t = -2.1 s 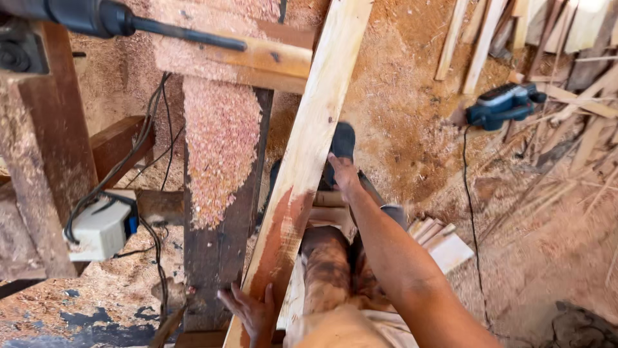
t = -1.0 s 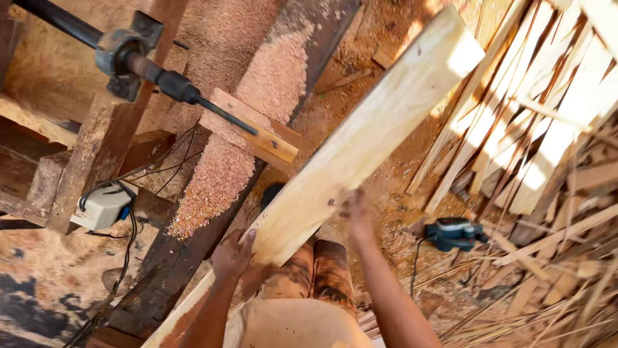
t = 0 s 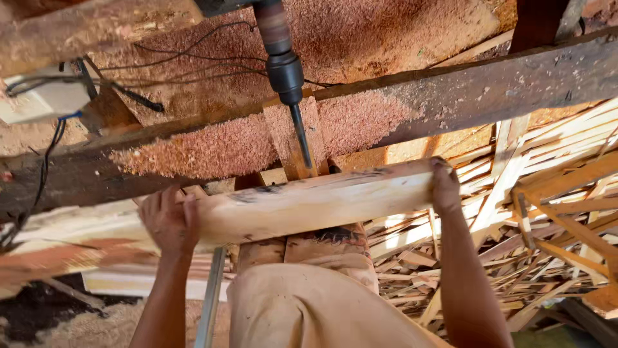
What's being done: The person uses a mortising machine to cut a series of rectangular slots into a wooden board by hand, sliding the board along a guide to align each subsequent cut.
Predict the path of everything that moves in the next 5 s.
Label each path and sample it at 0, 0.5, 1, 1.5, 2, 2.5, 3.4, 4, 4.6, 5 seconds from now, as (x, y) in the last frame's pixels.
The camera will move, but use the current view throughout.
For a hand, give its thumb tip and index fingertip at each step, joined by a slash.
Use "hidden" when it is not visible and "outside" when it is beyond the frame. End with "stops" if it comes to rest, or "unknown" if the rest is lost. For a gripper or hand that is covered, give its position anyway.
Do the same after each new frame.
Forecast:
long pale wooden board: (222, 218) (184, 212) (196, 206) (191, 205) (190, 202) (188, 199) (188, 199) (189, 203) (186, 197) (186, 195)
left hand: (190, 193)/(178, 184) (238, 171)/(232, 173) (244, 164)/(240, 175) (240, 162)/(235, 170) (241, 167)/(238, 171) (241, 166)/(237, 169) (240, 165)/(236, 168) (246, 163)/(237, 172) (240, 162)/(234, 167) (241, 156)/(236, 161)
right hand: (436, 161)/(436, 162) (396, 147)/(389, 145) (389, 137)/(383, 140) (382, 136)/(380, 139) (383, 139)/(376, 140) (383, 141)/(376, 142) (382, 137)/(374, 138) (376, 124)/(376, 127) (377, 131)/(376, 134) (381, 126)/(380, 128)

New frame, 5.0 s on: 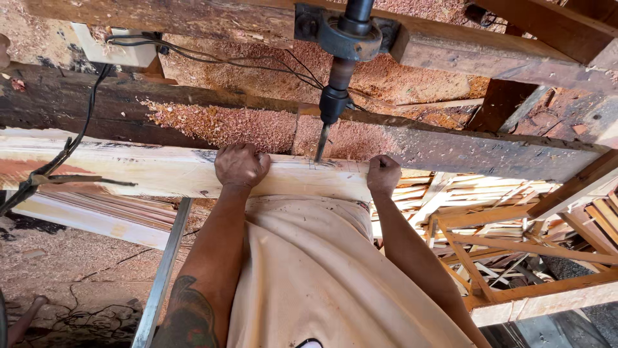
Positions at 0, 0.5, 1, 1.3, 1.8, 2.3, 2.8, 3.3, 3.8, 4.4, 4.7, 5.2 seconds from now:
long pale wooden board: (196, 173) (194, 169) (192, 156) (185, 160) (185, 151) (194, 178) (183, 176) (182, 175) (180, 170) (178, 171) (176, 169) (174, 161)
left hand: (261, 153)/(251, 155) (261, 147)/(252, 151) (262, 131)/(250, 134) (257, 136)/(248, 138) (260, 123)/(248, 127) (265, 155)/(250, 158) (245, 154)/(235, 156) (239, 148)/(230, 153) (239, 151)/(231, 155) (237, 151)/(230, 154) (237, 149)/(229, 152) (235, 142)/(229, 145)
right hand: (376, 159)/(373, 160) (380, 150)/(377, 151) (387, 134)/(383, 134) (379, 136)/(377, 136) (383, 125)/(380, 124) (371, 163)/(367, 162) (358, 155)/(355, 159) (355, 150)/(352, 155) (355, 154)/(352, 153) (356, 148)/(353, 155) (356, 150)/(353, 149) (356, 148)/(352, 147)

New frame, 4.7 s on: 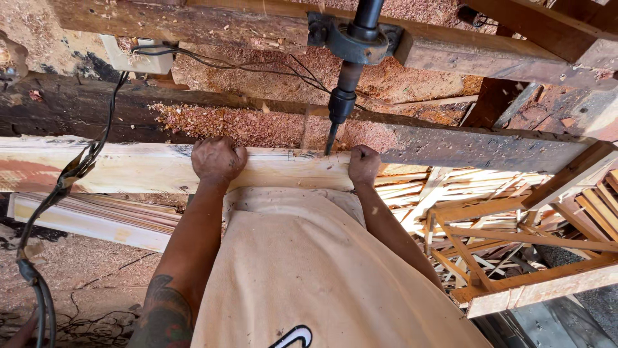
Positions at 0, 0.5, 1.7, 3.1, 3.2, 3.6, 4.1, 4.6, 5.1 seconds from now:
long pale wooden board: (177, 169) (174, 161) (175, 167) (193, 170) (192, 167) (194, 164) (195, 163) (195, 160) (194, 154)
left hand: (238, 149)/(230, 152) (236, 141)/(230, 145) (232, 148)/(225, 146) (252, 150)/(244, 152) (252, 149)/(244, 151) (252, 147)/(246, 150) (252, 146)/(245, 148) (254, 140)/(246, 143) (253, 132)/(246, 136)
right hand: (356, 149)/(354, 149) (357, 147)/(353, 146) (345, 156)/(341, 157) (363, 156)/(359, 157) (364, 155)/(358, 155) (365, 157)/(359, 156) (367, 157)/(361, 156) (372, 150)/(365, 148) (373, 137)/(369, 135)

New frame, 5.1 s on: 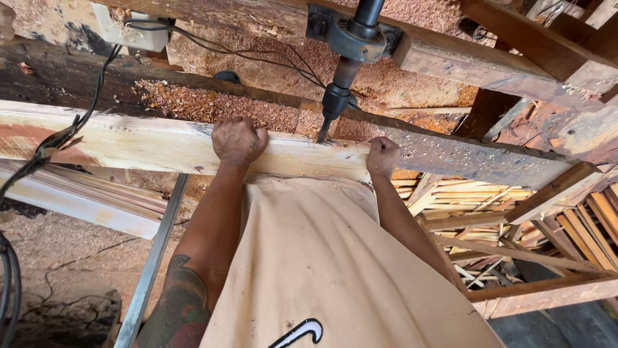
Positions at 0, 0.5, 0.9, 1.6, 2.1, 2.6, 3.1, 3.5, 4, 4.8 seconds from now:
long pale wooden board: (194, 149) (191, 158) (189, 167) (190, 164) (191, 166) (192, 163) (194, 158) (194, 157) (191, 152) (189, 168)
left hand: (257, 129)/(249, 133) (253, 134)/(243, 137) (254, 149)/(243, 150) (251, 148)/(242, 151) (251, 150)/(243, 151) (252, 148)/(244, 150) (254, 143)/(247, 145) (253, 141)/(247, 144) (254, 134)/(245, 137) (250, 146)/(238, 149)
right hand: (378, 141)/(373, 139) (377, 142)/(372, 143) (365, 160)/(361, 160) (363, 159)/(359, 161) (363, 160)/(357, 159) (365, 162)/(359, 161) (368, 158)/(361, 157) (371, 154)/(364, 153) (373, 146)/(366, 145) (361, 158)/(359, 163)

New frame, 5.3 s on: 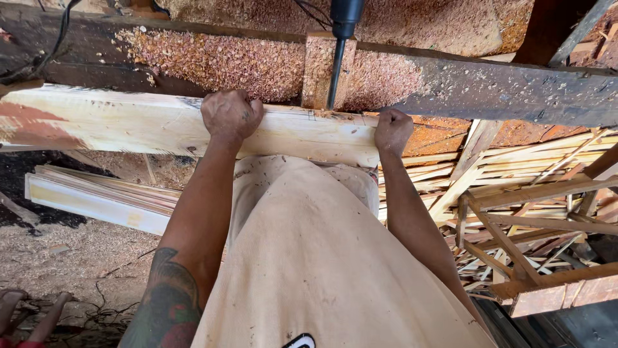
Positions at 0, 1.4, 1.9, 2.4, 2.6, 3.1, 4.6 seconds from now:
long pale wooden board: (188, 127) (187, 125) (188, 123) (185, 115) (183, 113) (182, 112) (188, 126)
left hand: (253, 101)/(244, 108) (252, 103)/(243, 106) (253, 101)/(244, 105) (250, 88)/(243, 94) (249, 81)/(243, 88) (249, 77)/(239, 87) (250, 101)/(242, 107)
right hand: (388, 112)/(384, 118) (389, 118)/(383, 118) (391, 114)/(385, 113) (396, 99)/(389, 100) (397, 92)/(390, 92) (401, 82)/(393, 84) (382, 112)/(378, 117)

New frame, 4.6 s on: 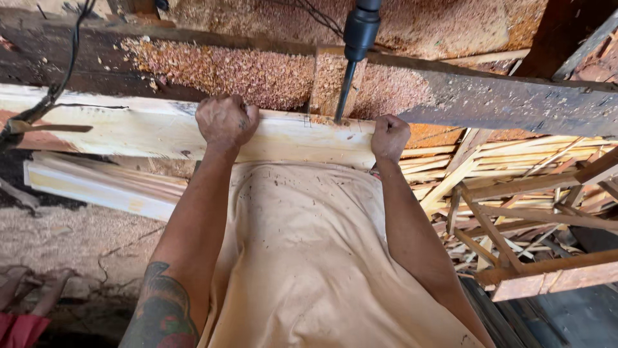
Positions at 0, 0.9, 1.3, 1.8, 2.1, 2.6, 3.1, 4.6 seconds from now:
long pale wooden board: (182, 131) (181, 129) (179, 127) (177, 125) (175, 123) (172, 117) (174, 112) (181, 131)
left hand: (248, 106)/(239, 111) (244, 107)/(239, 111) (242, 107)/(237, 111) (242, 104)/(237, 108) (240, 102)/(235, 106) (240, 93)/(234, 98) (243, 83)/(235, 87) (249, 108)/(239, 112)
right hand: (383, 117)/(379, 121) (384, 122)/(377, 121) (383, 122)/(376, 120) (383, 118)/(376, 117) (384, 114)/(378, 112) (389, 103)/(382, 102) (391, 91)/(386, 91) (379, 120)/(373, 120)

